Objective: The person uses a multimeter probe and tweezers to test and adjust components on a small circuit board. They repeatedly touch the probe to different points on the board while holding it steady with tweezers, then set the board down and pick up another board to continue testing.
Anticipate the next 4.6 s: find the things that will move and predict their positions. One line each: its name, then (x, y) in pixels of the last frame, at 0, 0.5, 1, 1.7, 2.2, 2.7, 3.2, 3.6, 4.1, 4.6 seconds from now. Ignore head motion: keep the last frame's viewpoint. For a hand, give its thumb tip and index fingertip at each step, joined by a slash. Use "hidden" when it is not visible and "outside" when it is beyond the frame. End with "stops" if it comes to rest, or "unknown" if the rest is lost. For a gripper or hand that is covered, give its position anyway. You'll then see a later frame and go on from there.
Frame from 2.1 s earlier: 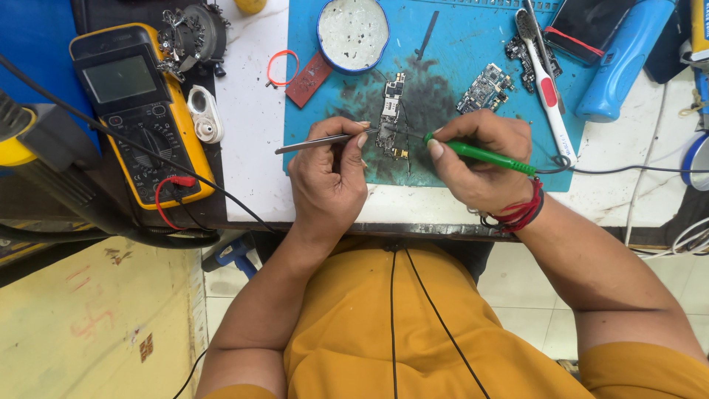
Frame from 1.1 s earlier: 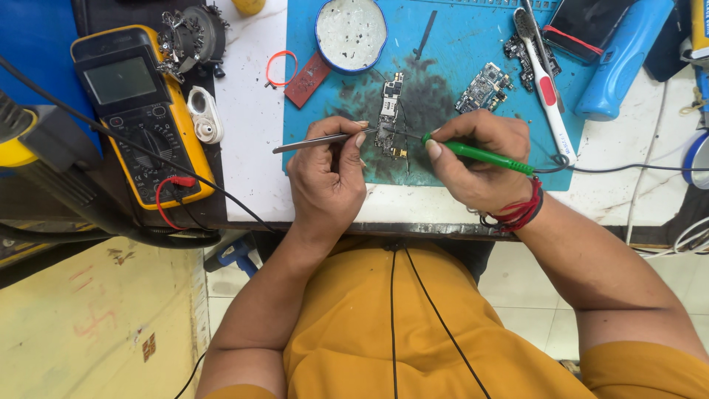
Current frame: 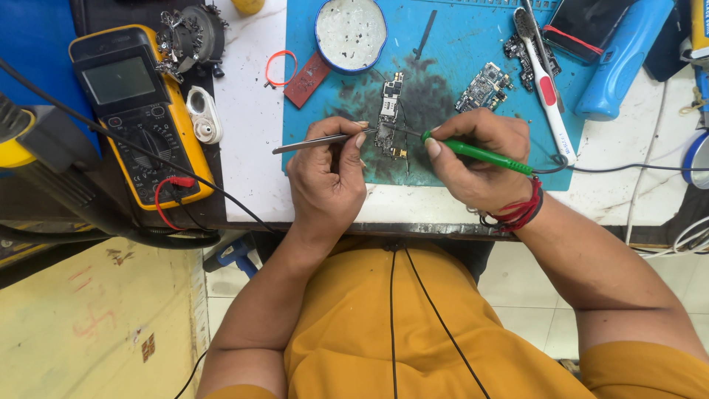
metal tweezers: (323, 141) (323, 141) (324, 141) (323, 142) (327, 144) (326, 151) (313, 163) (282, 163) (313, 146) (323, 145)
green-handled probe: (468, 151) (467, 150) (469, 150) (470, 150) (471, 152) (450, 143) (429, 134) (412, 126) (486, 141) (476, 145)
narrow black circuit board with gold connector: (389, 113) (389, 113) (389, 113) (389, 113) (389, 113) (389, 113) (389, 113) (386, 133) (399, 130) (404, 127)
left hand: (360, 133)/(356, 127) (360, 133)/(356, 127) (360, 133)/(357, 126) (360, 133)/(356, 128) (360, 137)/(357, 131) (365, 150)/(358, 142) (354, 157)/(345, 145) (320, 151)/(305, 140) (353, 138)/(350, 130) (361, 137)/(357, 131)

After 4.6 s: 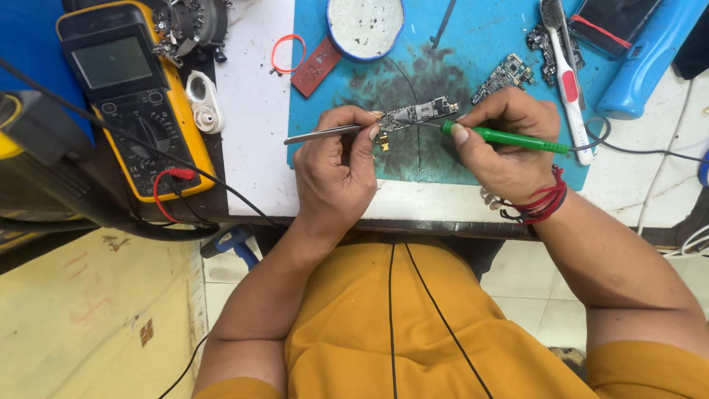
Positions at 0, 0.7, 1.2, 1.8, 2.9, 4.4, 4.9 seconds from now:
metal tweezers: (333, 131) (336, 132) (335, 132) (335, 131) (348, 120) (359, 128) (358, 127)
green-handled probe: (493, 136) (491, 136) (494, 134) (454, 117) (591, 60) (497, 144) (493, 142)
left hand: (373, 124)/(370, 117) (375, 126)/(371, 120) (373, 126)/(370, 119) (373, 125)/(369, 118) (381, 136)/(383, 129) (393, 117)/(398, 108) (392, 117)/(397, 107)
right hand: (459, 126)/(471, 128) (458, 125)/(468, 125) (461, 122)/(471, 123) (445, 123)/(437, 100) (508, 43)/outside (474, 128)/(479, 125) (472, 129)/(477, 125)

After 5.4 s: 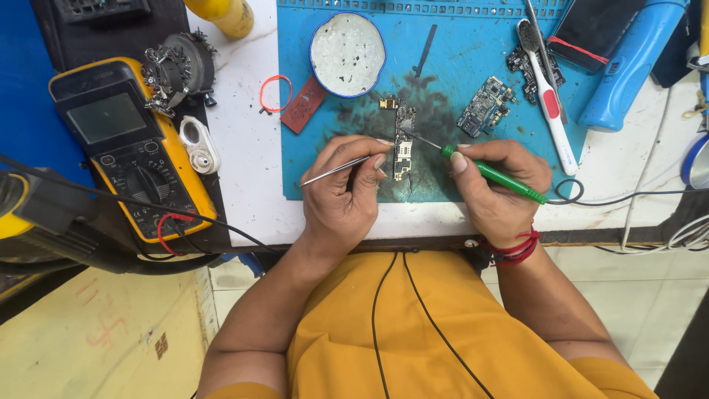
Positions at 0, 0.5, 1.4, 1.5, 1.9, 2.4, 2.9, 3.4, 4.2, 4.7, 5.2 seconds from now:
right hand: (459, 153)/(465, 150) (460, 154)/(465, 148) (459, 156)/(465, 154) (461, 155)/(467, 154) (463, 154)/(470, 155) (464, 151)/(469, 149) (466, 147)/(471, 143) (470, 147)/(475, 143) stops

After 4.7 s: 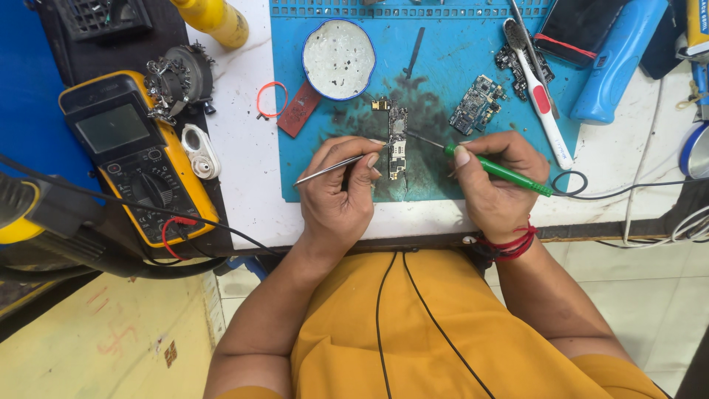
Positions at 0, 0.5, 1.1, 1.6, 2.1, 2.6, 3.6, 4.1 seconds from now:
metal tweezers: (340, 165) (342, 165) (344, 164) (342, 160) (420, 162) (344, 173) (339, 157) (339, 157)
green-handled probe: (484, 165) (484, 163) (483, 162) (502, 154) (533, 137) (488, 179) (484, 180) (483, 175)
narrow black circuit board with gold connector: (397, 142) (397, 142) (397, 142) (397, 142) (412, 144) (397, 138) stops
right hand: (464, 149)/(469, 151) (464, 147)/(468, 148) (464, 147)/(467, 146) (486, 143)/(490, 132) (534, 133)/(533, 119) (462, 161)/(473, 163) (457, 161)/(467, 163) (457, 160)/(468, 162)

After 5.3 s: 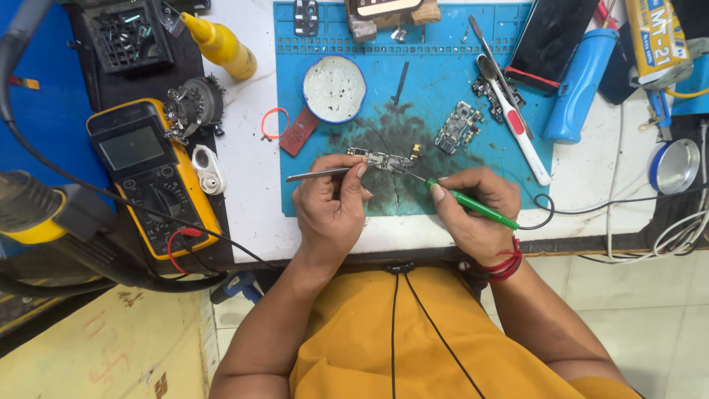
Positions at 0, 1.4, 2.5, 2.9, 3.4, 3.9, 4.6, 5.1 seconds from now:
green-handled probe: (460, 198) (460, 202) (456, 198) (457, 197) (457, 193) (456, 195) (456, 195) (497, 146)
right hand: (437, 188)/(445, 186) (436, 188)/(445, 186) (434, 186)/(442, 184) (434, 185)/(443, 182) (435, 182)/(443, 178) (433, 184)/(442, 180) (433, 185)/(441, 181) (452, 161)/(478, 126)

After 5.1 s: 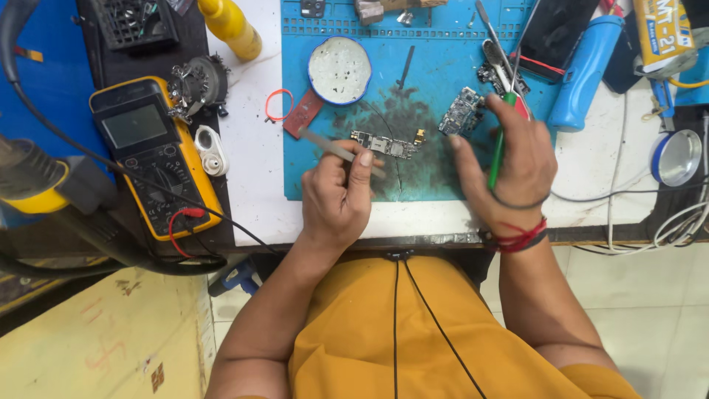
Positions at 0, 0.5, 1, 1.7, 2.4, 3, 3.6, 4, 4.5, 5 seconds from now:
metal tweezers: (341, 153) (342, 143) (336, 170) (347, 164) stops
green-handled probe: (503, 127) (482, 147) (450, 163) (475, 186) stops
narrow black circuit board with gold connector: (383, 145) (382, 98) (376, 89) stops
wide blue circuit board: (462, 113) (441, 143) (394, 151) stops
left hand: (366, 151)/(367, 155) (359, 136)/(375, 127) (360, 165)/(355, 133) (379, 156)/(377, 145) stops
right hand: (456, 143)/(484, 107) (429, 172)/(464, 128) (426, 178)/(446, 134) (446, 167)/(458, 170) stops

